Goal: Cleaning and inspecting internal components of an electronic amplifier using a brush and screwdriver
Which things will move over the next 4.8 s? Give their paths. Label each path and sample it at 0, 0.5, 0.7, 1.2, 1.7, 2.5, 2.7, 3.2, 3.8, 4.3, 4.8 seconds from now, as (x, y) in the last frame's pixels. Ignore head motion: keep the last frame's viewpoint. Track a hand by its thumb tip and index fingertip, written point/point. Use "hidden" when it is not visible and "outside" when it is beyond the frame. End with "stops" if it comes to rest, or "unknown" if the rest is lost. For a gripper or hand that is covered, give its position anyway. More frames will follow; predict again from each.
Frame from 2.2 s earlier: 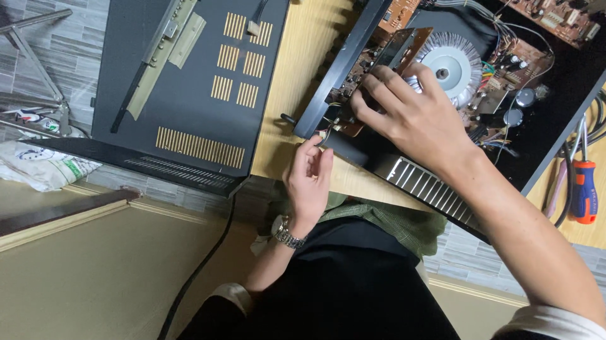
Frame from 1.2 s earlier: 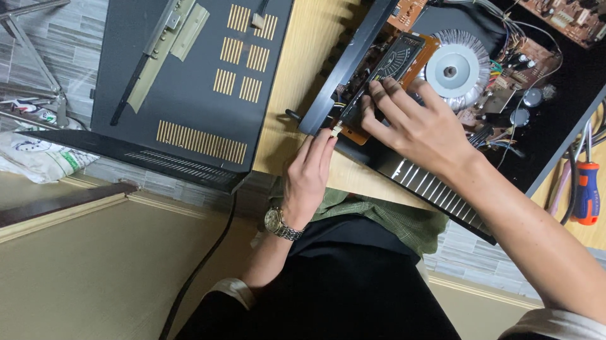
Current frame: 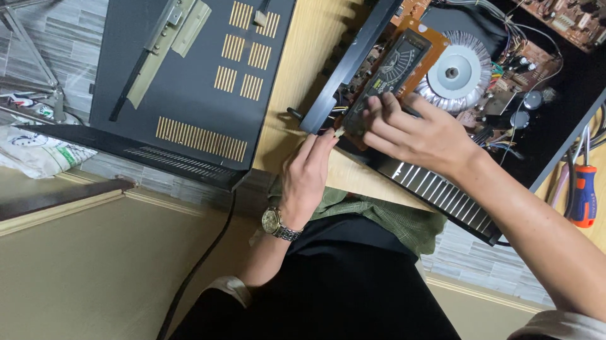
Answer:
orange display circuit board: (391, 79) (389, 88) (389, 90) (389, 90) (392, 96) (391, 91) (392, 89) (392, 88) (394, 86) (400, 88) (393, 84)
left hand: (334, 141)/(335, 129) (330, 140)/(331, 131) (330, 142)/(331, 132) (333, 139)/(331, 130) (329, 140)/(328, 130) (327, 133)/(329, 129) (324, 133)/(329, 131) (323, 134)/(328, 132) (328, 133)/(328, 130) (327, 145)/(321, 146) (338, 142)/(335, 132)

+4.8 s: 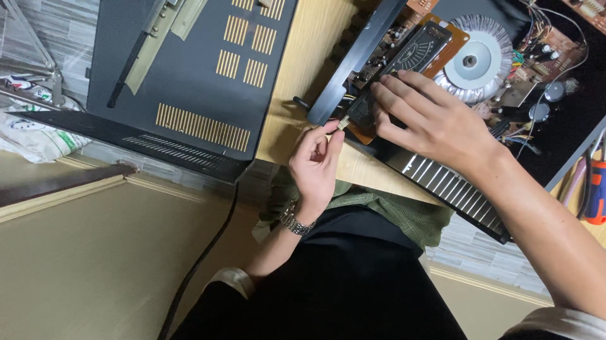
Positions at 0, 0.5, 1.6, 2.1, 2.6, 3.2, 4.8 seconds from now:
orange display circuit board: (402, 74) (403, 85) (408, 96) (409, 99) (405, 100) (406, 103) (399, 108)
left hand: (342, 136)/(338, 124) (342, 134)/(340, 125) (342, 134)/(336, 126) (341, 135)/(336, 133) (340, 135)/(331, 142) (338, 141)/(333, 128) (358, 153)/(360, 152)
right hand: (386, 108)/(383, 105) (394, 122)/(390, 119) (396, 140)/(362, 93) (393, 145)/(359, 97) (389, 146)/(355, 99) (388, 152)/(361, 99) (523, 181)/(567, 149)

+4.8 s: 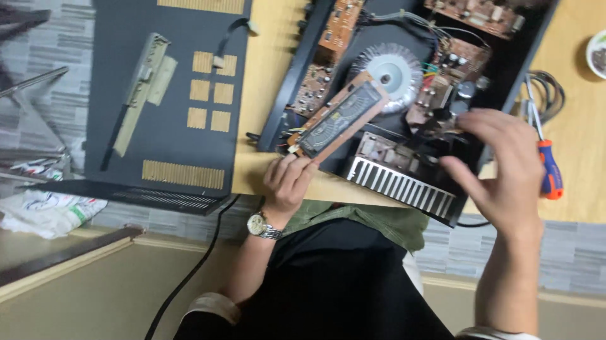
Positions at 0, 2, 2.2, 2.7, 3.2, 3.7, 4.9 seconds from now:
blue and orange screwdriver: (544, 146) (546, 149) (544, 147) (597, 174) (323, 173) (261, 177) (254, 178)
left hand: (314, 162)/(314, 160) (309, 194)/(304, 191) (258, 190)/(263, 185) (231, 192)/(239, 189) (362, 264)/(354, 258) (348, 260)/(339, 254) (349, 262)/(342, 257)
right hand: (441, 157)/(462, 123) (540, 164)/(549, 158) (541, 172)/(555, 169) (585, 195)/(580, 196) (356, 181)/(346, 165) (292, 178)/(283, 164) (291, 177)/(274, 167)

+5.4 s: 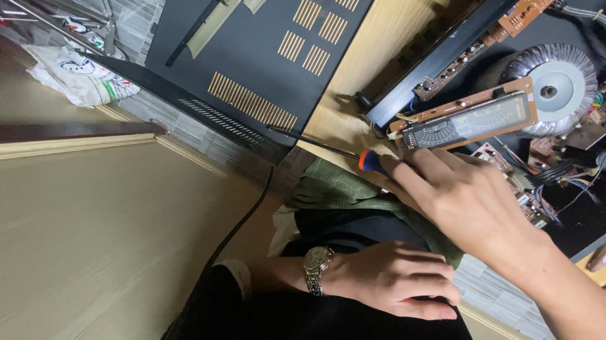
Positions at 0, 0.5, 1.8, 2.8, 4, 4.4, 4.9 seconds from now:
orange display circuit board: (466, 120) (466, 120) (466, 120) (466, 120) (464, 138) (452, 136) (458, 135)
blue and orange screwdriver: (356, 157) (475, 160) (500, 206) (492, 219) (553, 239) (555, 245) (547, 244)
small metal screw: (268, 127) (324, 73) (386, 97) (386, 119) (503, 95) (516, 107) (503, 108)
left hand: (451, 309)/(448, 301) (356, 175)/(361, 175) (405, 102)/(411, 95) (413, 122)/(413, 118) (411, 168)/(472, 138) (406, 158)/(467, 132) (430, 164)/(477, 135)
right hand: (405, 176)/(398, 158) (524, 219)/(554, 185) (542, 274)/(578, 253) (537, 279)/(565, 258) (564, 301)/(592, 287) (565, 302)/(589, 290) (554, 299)/(580, 287)

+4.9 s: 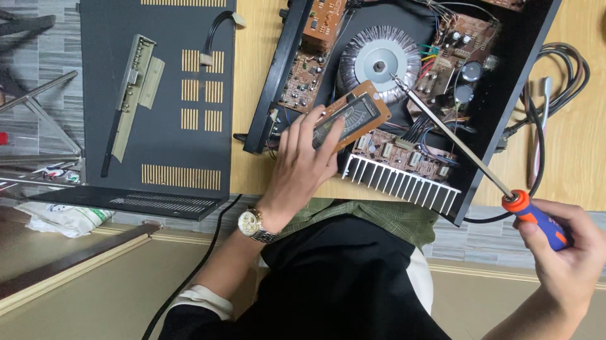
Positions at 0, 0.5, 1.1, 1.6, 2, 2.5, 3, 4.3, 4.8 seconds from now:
orange display circuit board: (343, 119) (334, 106) (324, 84) (325, 81) (315, 82) (321, 87) (294, 81) (312, 79) (312, 80)
blue and orange screwdriver: (490, 176) (479, 170) (504, 142) (478, 129) (467, 125) (469, 121) (471, 125) (461, 138) (462, 139)
small metal screw: (391, 76) (377, 75) (386, 59) (357, 56) (341, 52) (343, 46) (343, 49) (338, 72) (341, 80)
left hand: (336, 151)/(341, 116) (321, 137)/(318, 99) (321, 115)/(309, 84) (310, 112)/(333, 81) (307, 102)/(312, 83) (317, 107)/(320, 87) (300, 95)/(297, 70) (281, 107)/(307, 76) (299, 113)/(319, 69)
right hand: (518, 225)/(538, 204) (511, 216)/(529, 197) (540, 183)/(557, 159) (521, 169)/(539, 145) (512, 164)/(529, 141) (516, 166)/(535, 142) (517, 170)/(538, 145) (509, 174)/(525, 149) (510, 172)/(523, 148)

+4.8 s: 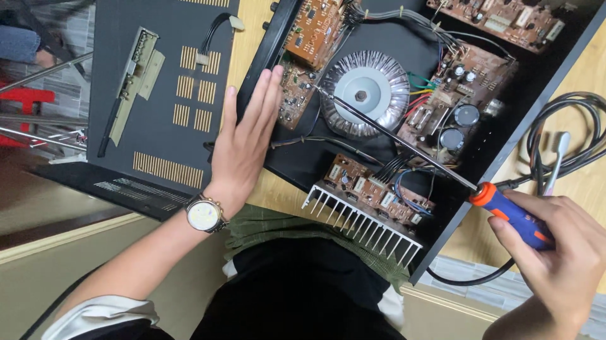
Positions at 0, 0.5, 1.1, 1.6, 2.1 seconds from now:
orange display circuit board: (266, 90) (261, 103) (260, 91) (260, 96) (262, 86)
blue and orange screwdriver: (445, 170) (445, 168) (460, 163) (476, 151) (463, 161)
small metal screw: (315, 87) (312, 77) (322, 69) (349, 57) (332, 67)
left hand: (260, 121)/(280, 77) (287, 106)/(284, 68) (288, 93)/(293, 53) (285, 89)/(291, 62) (284, 94)/(293, 69)
right hand: (492, 220)/(513, 196) (488, 221)/(513, 197) (501, 218)/(521, 189) (519, 212)/(532, 182) (502, 217)/(519, 189)

